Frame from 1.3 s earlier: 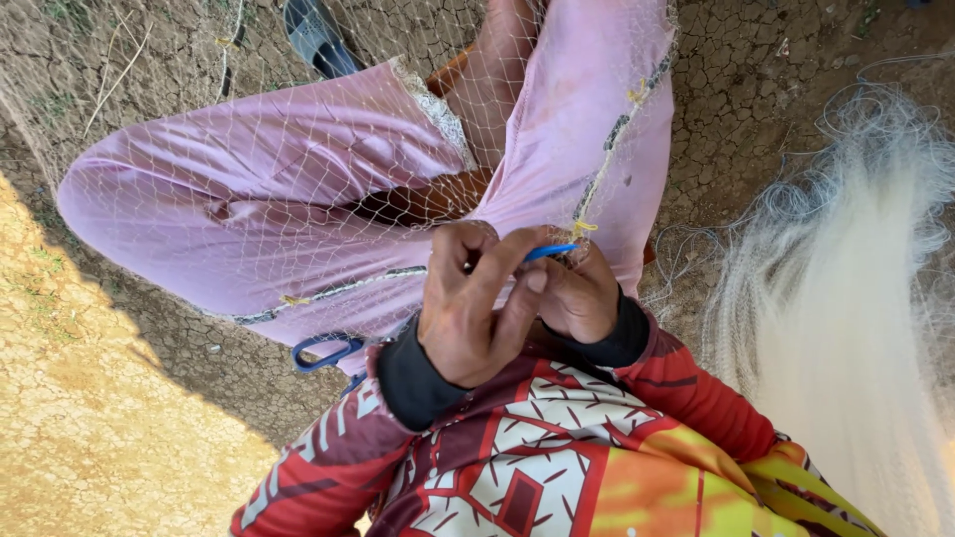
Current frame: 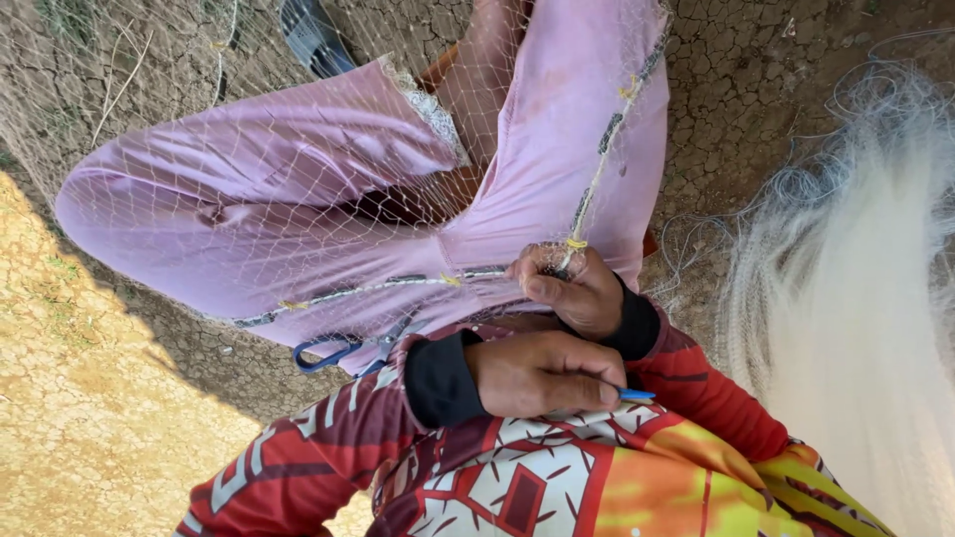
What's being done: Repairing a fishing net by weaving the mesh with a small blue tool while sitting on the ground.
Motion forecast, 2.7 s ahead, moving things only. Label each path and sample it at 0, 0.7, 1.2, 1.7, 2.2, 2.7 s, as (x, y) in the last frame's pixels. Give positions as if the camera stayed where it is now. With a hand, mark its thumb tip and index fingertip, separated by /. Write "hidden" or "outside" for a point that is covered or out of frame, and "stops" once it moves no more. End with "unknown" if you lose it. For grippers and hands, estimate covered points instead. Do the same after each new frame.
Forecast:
small blue netting needle: (630, 394) (465, 291) (469, 254) (494, 257) (481, 255) (495, 256)
left hand: (609, 400)/(610, 414) (491, 296)/(488, 267) (504, 284)/(498, 274) (519, 281)/(520, 271) (507, 283)/(513, 265) (516, 290)/(505, 285)
right hand: (529, 277)/(531, 290) (570, 246)/(552, 255) (568, 246)/(550, 255) (566, 247)/(548, 258) (549, 281)/(543, 268) (552, 274)/(537, 255)

